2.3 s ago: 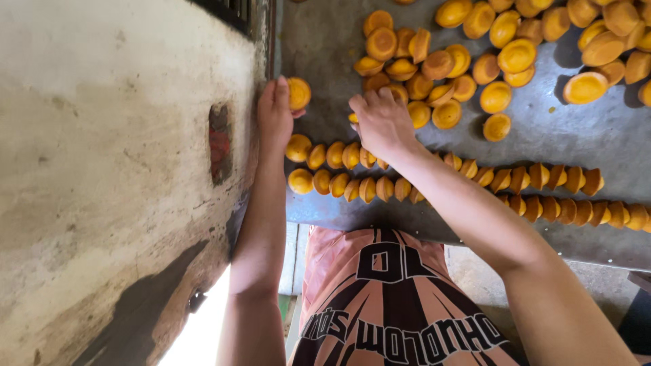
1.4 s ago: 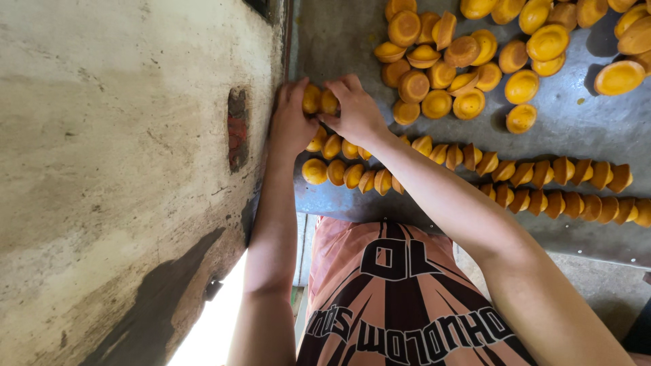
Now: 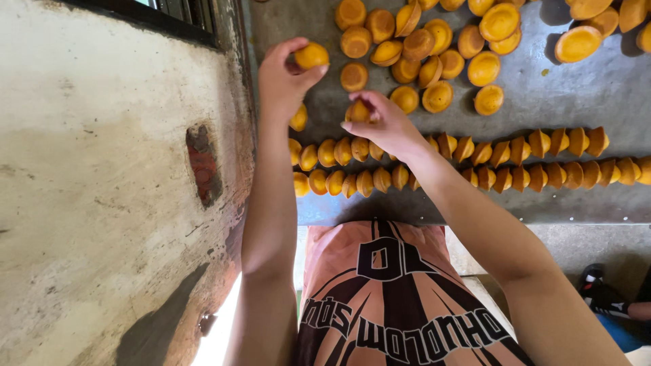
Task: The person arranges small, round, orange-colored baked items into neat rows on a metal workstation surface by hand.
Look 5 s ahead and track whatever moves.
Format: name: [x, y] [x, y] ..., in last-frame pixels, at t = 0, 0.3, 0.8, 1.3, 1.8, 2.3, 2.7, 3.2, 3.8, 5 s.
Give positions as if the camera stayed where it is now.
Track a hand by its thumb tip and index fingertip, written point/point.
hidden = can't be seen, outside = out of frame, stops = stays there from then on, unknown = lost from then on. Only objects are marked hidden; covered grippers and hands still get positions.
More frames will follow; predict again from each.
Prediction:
round orange pastry: [311, 56] [311, 108] [312, 115] stops
round orange pastry: [357, 113] [341, 108] [330, 117] stops
round orange pastry: [354, 76] [354, 76] [354, 76] [364, 82] [355, 119] hidden hidden hidden [347, 118] [347, 118]
round orange pastry: hidden hidden [363, 109] [383, 105] [368, 110] [367, 112] stops
round orange pastry: [404, 100] [404, 100] [404, 100] [404, 100] [404, 100] [407, 104] [400, 103] [381, 110] [377, 114] [377, 114]
round orange pastry: [437, 97] [437, 97] [437, 97] [437, 97] [437, 97] [434, 97] [423, 106] [405, 106] [396, 111] [396, 111]
left hand: [323, 70]/[304, 43] [315, 124]/[307, 88] [318, 140]/[311, 94] [358, 96]/[358, 59] [352, 135]/[353, 104] [396, 126]/[410, 92] [392, 117]/[403, 94] [375, 125]/[389, 100] [388, 72]/[390, 44] [367, 62]/[354, 35]
right hand: [348, 130]/[350, 105] [335, 126]/[341, 89] [340, 128]/[348, 94] [379, 113]/[394, 101] [363, 121]/[375, 105] [430, 115]/[449, 93] [419, 117]/[435, 104] [403, 113]/[414, 100] [426, 83]/[448, 76] [405, 91]/[416, 77]

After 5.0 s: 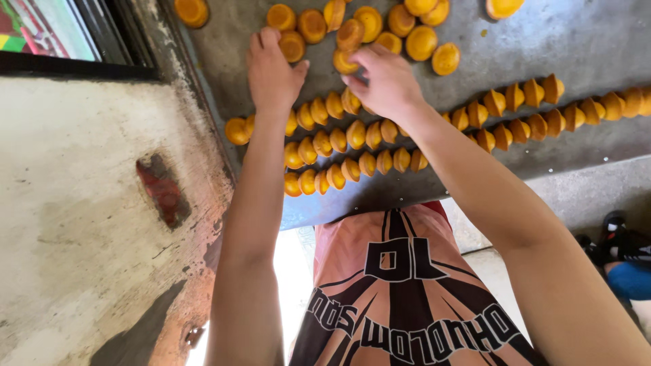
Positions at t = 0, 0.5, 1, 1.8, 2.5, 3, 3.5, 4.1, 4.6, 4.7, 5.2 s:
round orange pastry: [291, 46] [224, 77] [236, 90] [230, 91] [225, 93] stops
round orange pastry: [346, 61] [303, 33] [271, 76] [243, 90] stops
round orange pastry: [191, 10] [191, 10] [191, 10] [191, 10] [230, 53] [257, 86] stops
round orange pastry: [281, 18] [281, 18] [281, 18] [270, 37] [298, 54] [274, 81] stops
round orange pastry: [388, 44] [388, 44] [388, 44] [388, 44] [388, 44] [388, 44] [346, 56] [288, 70] [295, 77] stops
round orange pastry: hidden [382, 46] [382, 46] [382, 46] [382, 46] [382, 46] [381, 44] [332, 65] [315, 68] [315, 68] [315, 74]
left hand: [305, 60]/[284, 38] [217, 70]/[220, 64] [241, 88]/[217, 70] [213, 43]/[182, 22] [216, 42]/[214, 36] [267, 103]/[244, 70] [342, 53]/[360, 27] [291, 74]/[285, 57] [298, 87]/[292, 64] [299, 96]/[294, 65] [304, 96]/[296, 48]
right hand: [345, 80]/[353, 64] [311, 49]/[307, 14] [274, 90]/[270, 63] [262, 36]/[256, 7] [295, 66]/[295, 50] [268, 92]/[275, 68] [363, 65]/[373, 51] [326, 73]/[338, 47] [312, 78]/[321, 64] [310, 79]/[320, 64] [321, 61]/[332, 43]

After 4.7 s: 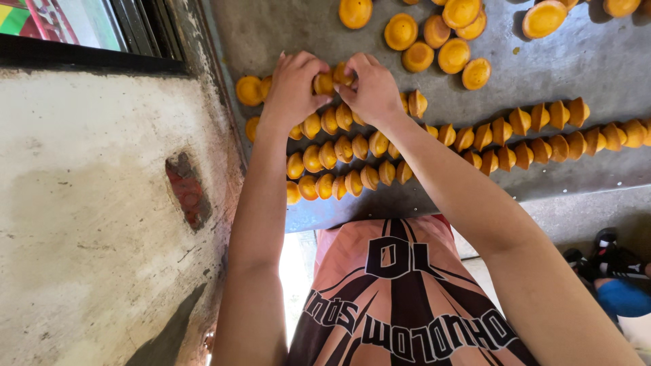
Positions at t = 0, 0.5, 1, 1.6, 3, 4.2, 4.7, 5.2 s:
round orange pastry: [355, 12] [355, 12] [361, 4] [366, 73] hidden [364, 77] stops
round orange pastry: [401, 32] [401, 32] [387, 41] [383, 67] hidden [384, 69] stops
round orange pastry: [418, 57] [418, 57] [418, 57] [418, 57] [400, 63] stops
round orange pastry: [454, 56] [454, 56] [454, 56] [454, 56] hidden [441, 101] [446, 100] hidden
round orange pastry: [476, 73] [476, 73] [476, 73] [476, 73] [466, 64] [465, 95] [464, 95] hidden
round orange pastry: [436, 32] [436, 32] [436, 32] [436, 32] [436, 32] [436, 32] [467, 11] [489, 74]
round orange pastry: [544, 19] [544, 19] [544, 19] [544, 19] [544, 19] [544, 19] [542, 19] [517, 63]
left hand: [327, 101]/[325, 71] [333, 102]/[330, 54] [363, 27]/outside [365, 97]/[372, 49] [405, 79]/[411, 43] [440, 119]/[446, 85] [465, 41]/outside [495, 94]/[511, 49]
right hand: [340, 86]/[351, 72] [353, 68]/[366, 51] [378, 53]/[390, 22] [386, 80]/[392, 55] [460, 72]/[481, 56] [460, 107]/[473, 85] [547, 40]/[573, 5] [521, 71]/[538, 46]

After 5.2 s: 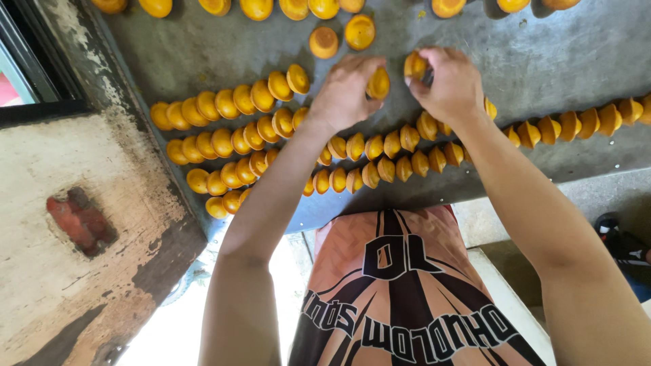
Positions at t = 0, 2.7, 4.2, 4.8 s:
round orange pastry: [323, 42] [463, 42] [452, 83] [452, 83]
round orange pastry: hidden [498, 46] [468, 78] [468, 78]
round orange pastry: hidden hidden [323, 50] [323, 81]
round orange pastry: hidden hidden [380, 45] [333, 76]
left hand: [380, 104]/[384, 60] [458, 55]/[454, 27] [326, 71]/[321, 32] [303, 61]/[291, 22]
right hand: [409, 78]/[420, 52] [491, 55]/[513, 47] [375, 54]/[386, 39] [337, 46]/[344, 25]

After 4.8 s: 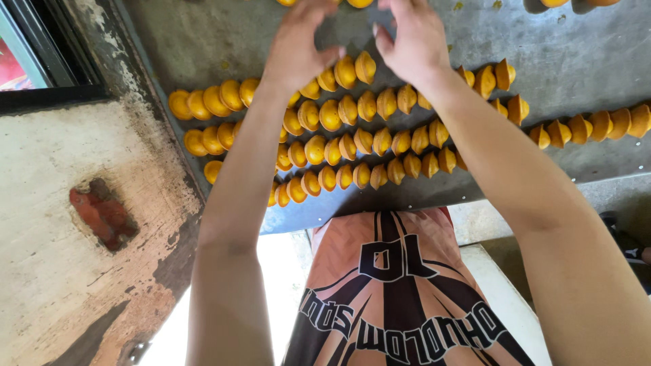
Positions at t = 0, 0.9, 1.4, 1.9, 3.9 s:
round orange pastry: hidden [320, 2] [384, 64] [384, 69] hidden
round orange pastry: hidden [436, 22] [404, 56] [403, 64] hidden
left hand: [338, 52]/[330, 10] [343, 2]/outside [389, 83]/[389, 49] [375, 4]/outside [482, 52]/[483, 15]
right hand: [374, 37]/[383, 15] [429, 38]/[444, 6] [400, 66]/[414, 44] [449, 7]/[452, 3] [503, 16]/[504, 9]

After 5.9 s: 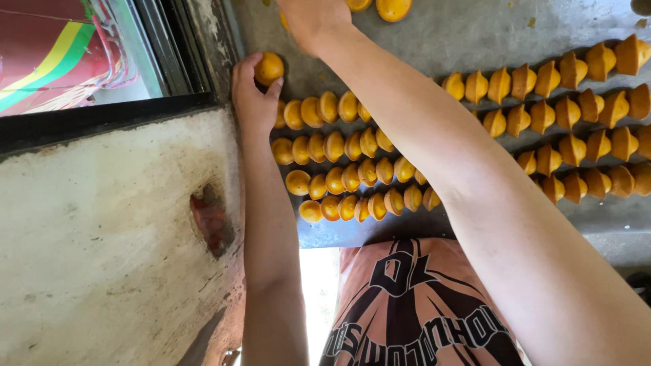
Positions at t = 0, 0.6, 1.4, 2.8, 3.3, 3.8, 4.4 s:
round orange pastry: [285, 18] [289, 76] stops
round orange pastry: [358, 3] [358, 3] [307, 50] [303, 70] stops
round orange pastry: [393, 8] [393, 8] [362, 43] hidden [325, 68] stops
round orange pastry: hidden hidden hidden outside outside [346, 62] [340, 62]
round orange pastry: hidden hidden hidden outside [379, 54] [367, 56] hidden
round orange pastry: hidden hidden hidden hidden [399, 15] [399, 15] [417, 7]
left hand: [280, 82]/[260, 57] [265, 78]/[248, 36] [309, 69]/[291, 43] outside [341, 13]/outside [346, 86]/[348, 39] [409, 31]/outside
right hand: [297, 33]/[290, 8] [302, 68]/[303, 31] [359, 59]/[364, 30] outside [373, 74]/[369, 35] [365, 74]/[368, 41] [435, 32]/outside

